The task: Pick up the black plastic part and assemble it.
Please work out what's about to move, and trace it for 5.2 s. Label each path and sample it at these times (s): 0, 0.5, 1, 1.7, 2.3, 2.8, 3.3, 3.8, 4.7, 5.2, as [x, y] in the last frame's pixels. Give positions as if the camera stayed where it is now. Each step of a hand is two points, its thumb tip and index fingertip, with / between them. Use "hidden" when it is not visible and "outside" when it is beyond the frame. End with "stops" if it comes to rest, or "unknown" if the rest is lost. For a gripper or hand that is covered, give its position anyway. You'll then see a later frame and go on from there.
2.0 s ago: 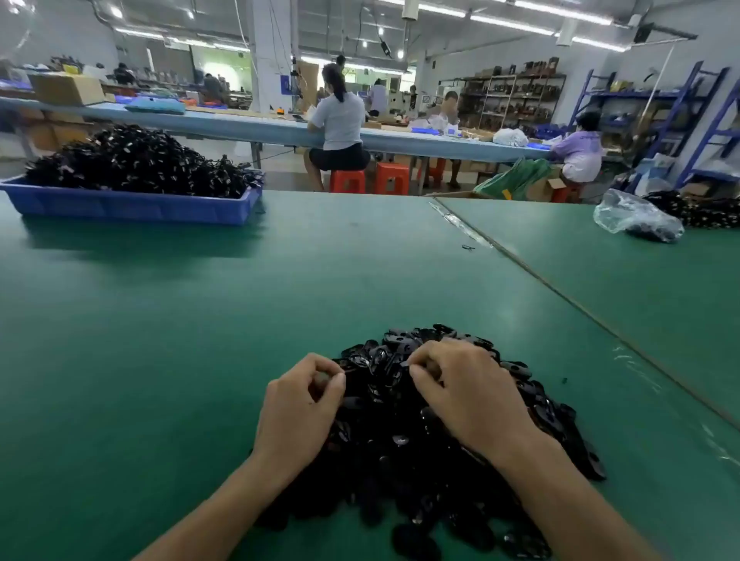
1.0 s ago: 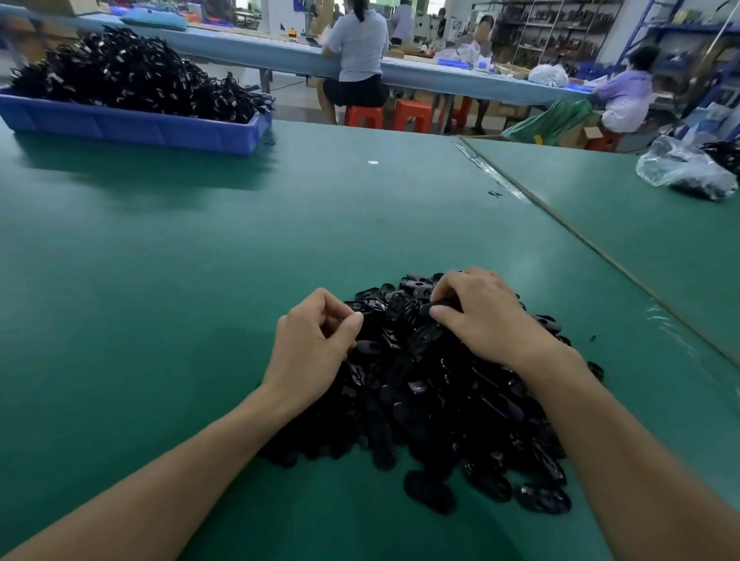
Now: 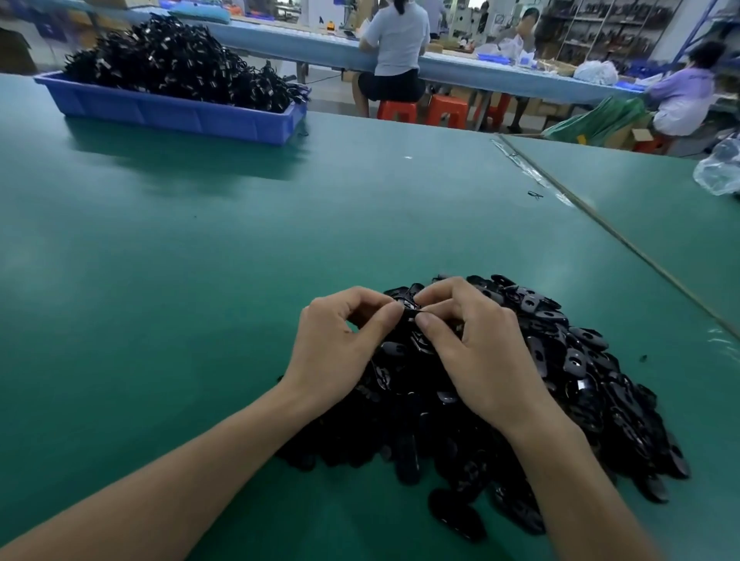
black oval plastic shell: [410, 311] [400, 312] [371, 299] [372, 304] [387, 310] [404, 307] [404, 304] [401, 306] stops
left hand: [397, 305]/[400, 312] [385, 294]/[389, 303] [356, 285]/[361, 292] [360, 297]/[364, 293] [375, 306]/[383, 298] [389, 310]/[395, 293] [394, 309]/[396, 293] [400, 314]/[403, 300] [388, 315]/[395, 304] [400, 311]/[404, 304]
right hand: [416, 314]/[414, 306] [410, 323]/[411, 301] [351, 352]/[356, 346] [384, 346]/[367, 303] [407, 316]/[386, 316] [422, 311]/[407, 293] [421, 313]/[426, 306] [406, 313]/[410, 306] [406, 316]/[398, 296] [404, 318]/[405, 322]

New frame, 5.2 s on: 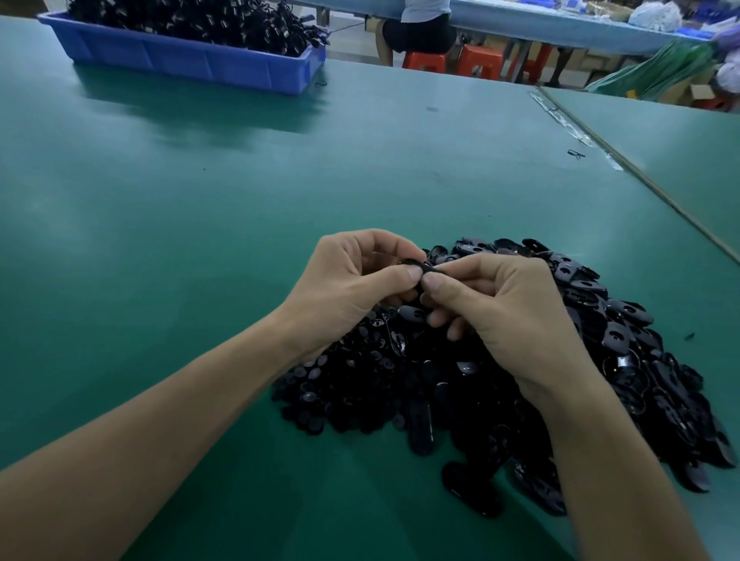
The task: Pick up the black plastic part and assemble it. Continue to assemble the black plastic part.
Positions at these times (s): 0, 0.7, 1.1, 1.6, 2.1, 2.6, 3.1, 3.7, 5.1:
black oval plastic shell: [419, 268] [416, 277] [416, 274] [419, 282] [350, 236] [309, 244] [307, 244] stops
black oval plastic shell: hidden hidden hidden hidden [411, 313] [411, 313] [414, 312] [426, 301] [380, 245]
left hand: [421, 273]/[425, 264] [421, 286]/[426, 271] [418, 285]/[422, 269] [415, 289]/[417, 277] [344, 232]/[342, 221] [315, 236]/[298, 226] [348, 240]/[346, 248] [416, 304]/[419, 293] [364, 241]/[379, 234]
right hand: [424, 282]/[425, 286] [429, 291]/[428, 296] [429, 281]/[431, 295] [431, 289]/[431, 302] [444, 277]/[435, 267] [418, 304]/[424, 282] [407, 304]/[411, 300] [426, 298]/[422, 297] [368, 335]/[368, 323]

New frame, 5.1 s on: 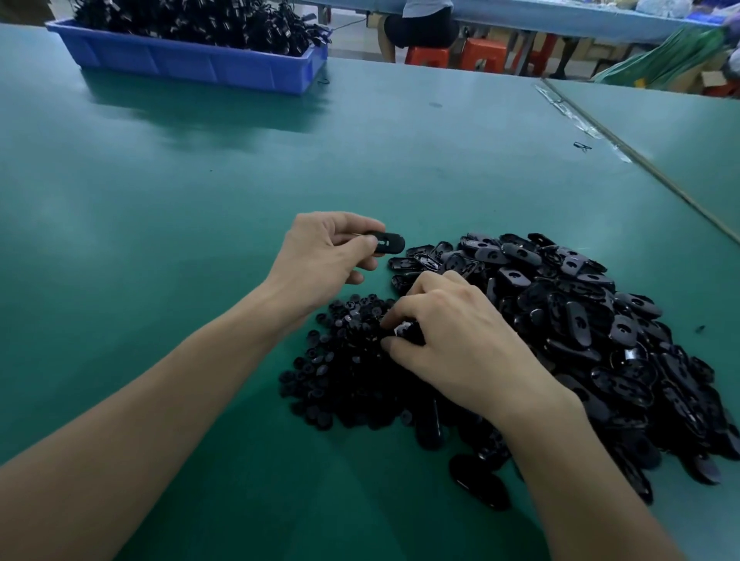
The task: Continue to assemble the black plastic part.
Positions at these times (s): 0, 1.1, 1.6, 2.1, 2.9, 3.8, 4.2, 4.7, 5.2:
black oval plastic shell: [385, 243] [393, 237] [396, 251] [419, 264] [429, 265] [433, 267] [435, 266] [443, 279] [437, 279]
left hand: [369, 239]/[384, 231] [386, 238]/[401, 229] [395, 250]/[404, 230] [410, 242]/[408, 242] [422, 272]/[433, 259] [426, 274]/[437, 259] [426, 270]/[424, 262] [432, 271]/[430, 256] [435, 284]/[438, 266]
right hand: [375, 332]/[374, 320] [435, 272]/[424, 266] [437, 274]/[434, 254] [444, 260]/[445, 257] [436, 269]/[437, 263] [437, 269]/[445, 267] [421, 271]/[441, 272] [443, 283]/[440, 272] [441, 285]/[442, 277]

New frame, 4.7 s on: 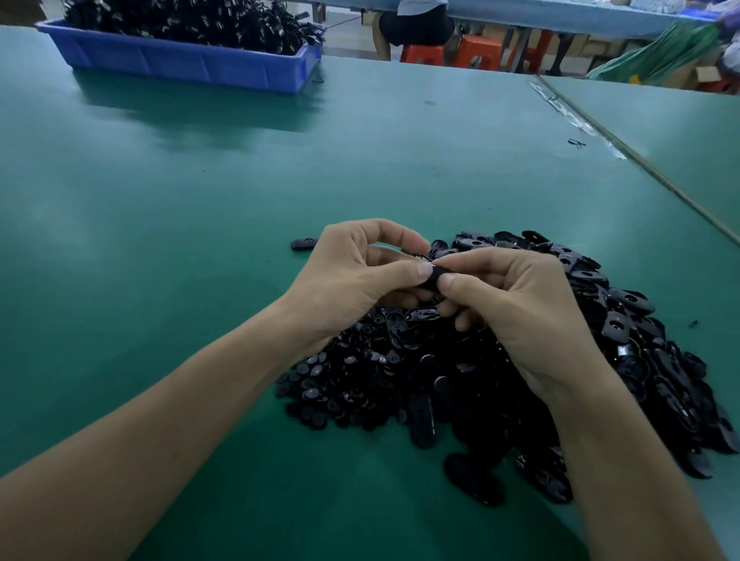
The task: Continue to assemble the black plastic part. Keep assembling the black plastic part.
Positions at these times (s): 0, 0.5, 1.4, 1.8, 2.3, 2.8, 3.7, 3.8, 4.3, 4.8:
black oval plastic shell: [436, 278] [430, 278] [410, 268] [323, 253] hidden hidden hidden hidden hidden hidden
black oval plastic shell: [424, 313] [424, 313] [424, 313] [435, 314] [425, 261] [425, 262] [383, 236] [382, 235] [397, 250] [402, 252]
left hand: [426, 270]/[424, 255] [429, 283]/[431, 265] [397, 269]/[399, 255] [321, 246]/[310, 242] [387, 227]/[384, 248] [413, 255]/[408, 255] [371, 229]/[371, 225] [371, 229]/[371, 225] [385, 244]/[384, 241] [389, 245]/[388, 242]
right hand: [437, 282]/[433, 271] [435, 284]/[436, 276] [433, 282]/[432, 258] [421, 308]/[414, 292] [442, 256]/[430, 260] [431, 267]/[431, 252] [357, 326]/[361, 323] [362, 322]/[364, 321] [428, 264]/[427, 277] [426, 272]/[420, 265]

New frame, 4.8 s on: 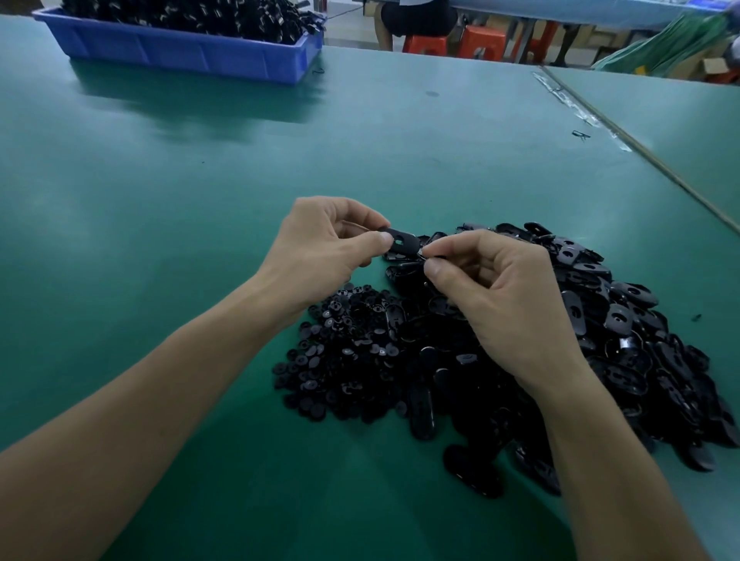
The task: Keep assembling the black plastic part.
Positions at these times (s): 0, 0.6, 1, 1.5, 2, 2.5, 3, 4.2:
black oval plastic shell: [401, 243] [406, 244] [410, 252] [421, 253] [427, 255] [425, 261] [429, 264] [420, 256]
left hand: [389, 236]/[388, 233] [393, 240]/[391, 235] [402, 254]/[403, 256] [410, 257]/[415, 254] [413, 260]/[420, 252] [413, 266]/[423, 258] [423, 269]/[431, 261] [421, 264]/[426, 254]
right hand: [426, 264]/[420, 256] [422, 271]/[420, 260] [429, 265]/[415, 247] [432, 256]/[426, 246] [437, 257]/[469, 259] [434, 264]/[471, 278] [438, 266]/[479, 284] [435, 260]/[432, 252]

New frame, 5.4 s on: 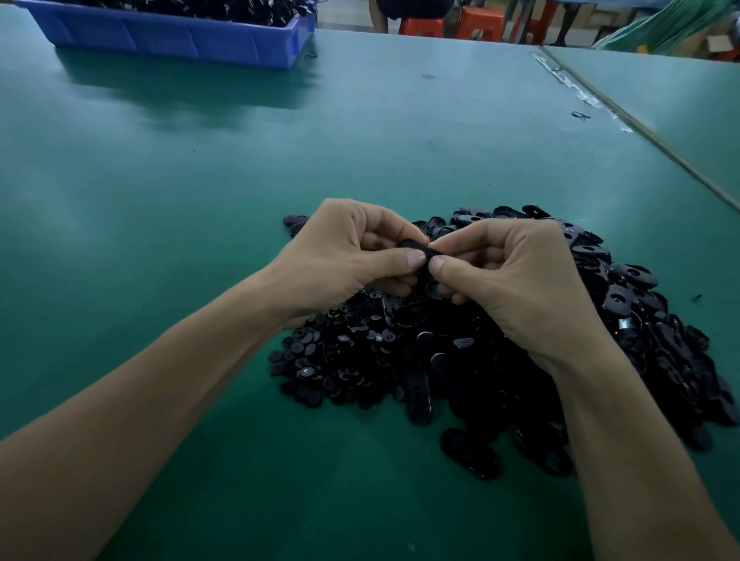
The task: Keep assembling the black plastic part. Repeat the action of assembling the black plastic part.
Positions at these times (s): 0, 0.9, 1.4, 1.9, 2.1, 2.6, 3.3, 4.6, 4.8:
black oval plastic shell: [419, 251] [412, 251] [410, 239] [421, 236] [422, 236] [421, 242] [430, 245] [410, 248] [349, 221]
left hand: [418, 260]/[423, 252] [420, 261]/[421, 253] [409, 248]/[417, 238] [416, 247]/[418, 234] [416, 246]/[417, 234] [419, 255]/[423, 245] [419, 245]/[420, 243] [402, 255]/[405, 247] [349, 223]/[346, 220]
right hand: [428, 262]/[430, 254] [424, 268]/[422, 256] [427, 247]/[422, 228] [437, 235]/[440, 233] [433, 239]/[438, 235] [430, 243]/[430, 234] [416, 254]/[426, 237] [428, 257]/[424, 237] [404, 297]/[405, 267]

